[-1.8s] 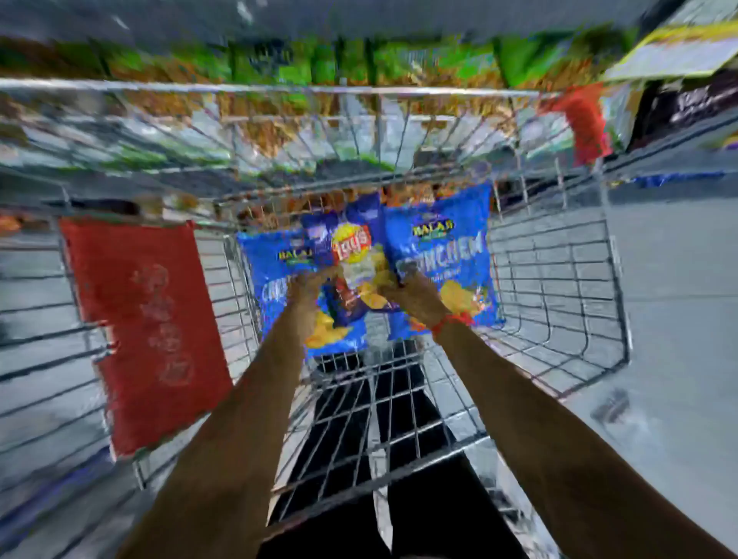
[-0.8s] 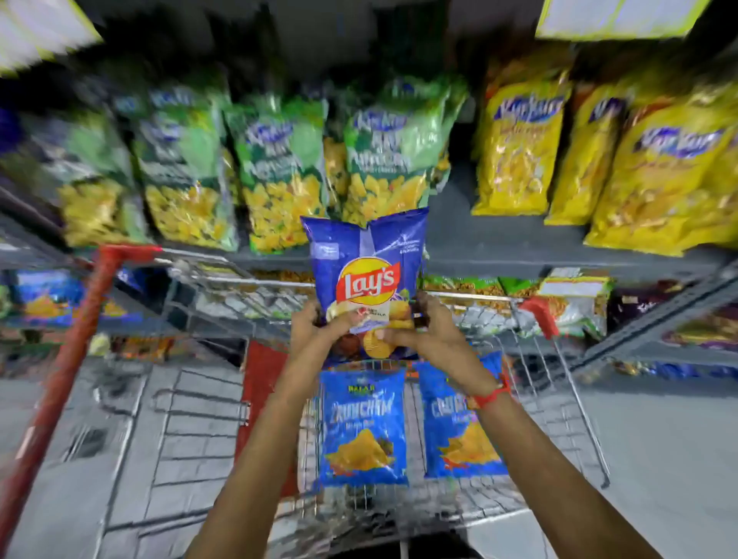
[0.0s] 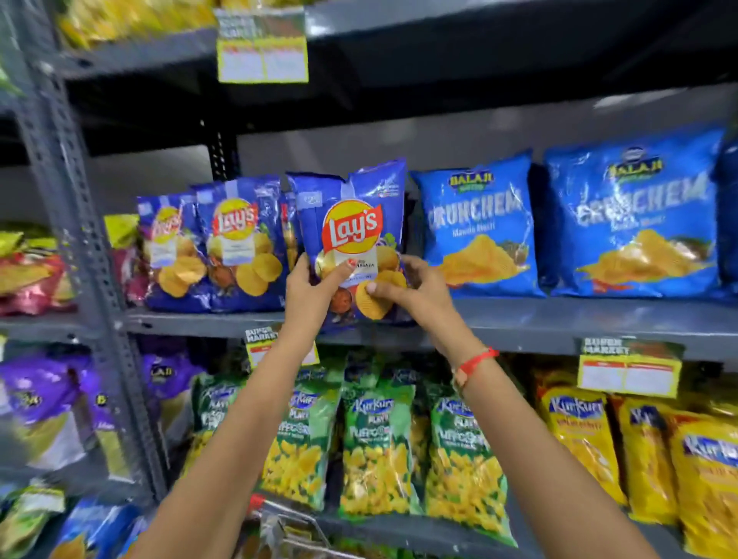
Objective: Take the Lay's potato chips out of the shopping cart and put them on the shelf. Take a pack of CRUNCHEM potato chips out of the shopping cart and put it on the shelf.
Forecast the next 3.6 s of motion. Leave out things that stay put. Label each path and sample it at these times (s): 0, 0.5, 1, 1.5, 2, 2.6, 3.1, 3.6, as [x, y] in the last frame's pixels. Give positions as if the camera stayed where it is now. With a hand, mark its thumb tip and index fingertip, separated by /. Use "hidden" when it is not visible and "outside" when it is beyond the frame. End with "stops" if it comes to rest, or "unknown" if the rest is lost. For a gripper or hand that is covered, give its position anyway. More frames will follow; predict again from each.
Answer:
blue Balaji Crunchem chip bag: outside outside outside outside outside outside [476, 465] [511, 228]
left hand: [351, 262]/[337, 247] [335, 263]/[296, 249] [355, 463]/[349, 442] outside outside outside [461, 529]/[434, 468] [481, 274]/[440, 228]
right hand: [367, 288]/[388, 262] [360, 274]/[387, 247] [411, 482]/[415, 454] outside outside outside [504, 551]/[525, 483] [533, 303]/[568, 251]

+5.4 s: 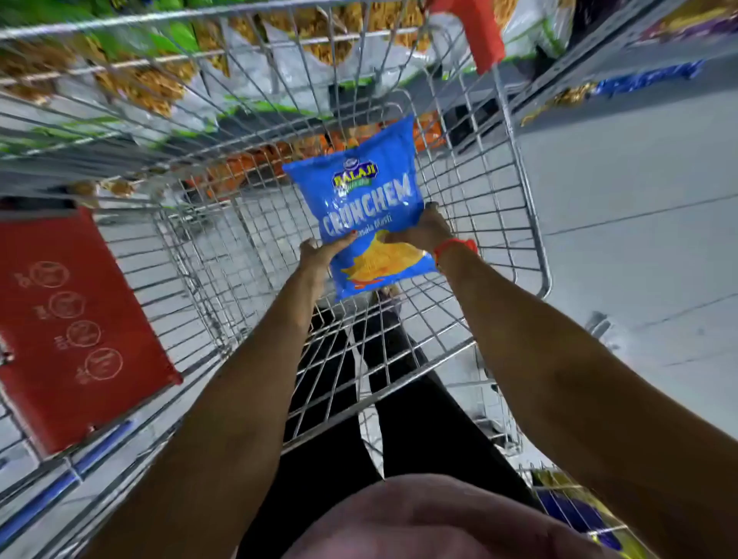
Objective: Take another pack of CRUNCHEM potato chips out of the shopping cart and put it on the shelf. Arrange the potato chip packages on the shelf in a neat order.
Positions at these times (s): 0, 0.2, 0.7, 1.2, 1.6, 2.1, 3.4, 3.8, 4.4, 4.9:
blue Balaji Crunchem chip bag: [367, 210] [363, 213] [343, 188] hidden hidden hidden hidden hidden hidden hidden
left hand: [356, 238]/[337, 239] [357, 242]/[350, 238] [316, 245]/[314, 223] unknown
right hand: [386, 234]/[418, 217] [380, 244]/[401, 226] [386, 244]/[387, 211] unknown

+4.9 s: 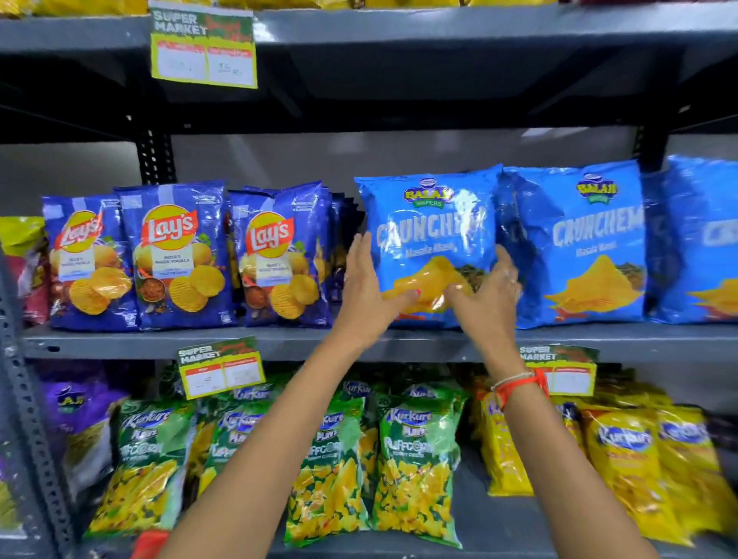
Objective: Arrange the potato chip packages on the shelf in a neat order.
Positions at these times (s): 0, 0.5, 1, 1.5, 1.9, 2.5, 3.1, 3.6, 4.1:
left hand: [415, 291]/[365, 237] [405, 316]/[369, 269] [406, 309]/[366, 260] [442, 271]/[375, 222] [450, 253]/[392, 206] [406, 284]/[371, 237] [457, 262]/[441, 236] [561, 315]/[507, 261] [547, 310]/[513, 254]
right hand: [448, 286]/[496, 249] [458, 310]/[490, 256] [460, 311]/[490, 257] [512, 269]/[552, 220] [531, 275]/[553, 232] [468, 268]/[492, 237] [568, 238]/[587, 213] [610, 296]/[652, 261] [608, 302]/[651, 262]

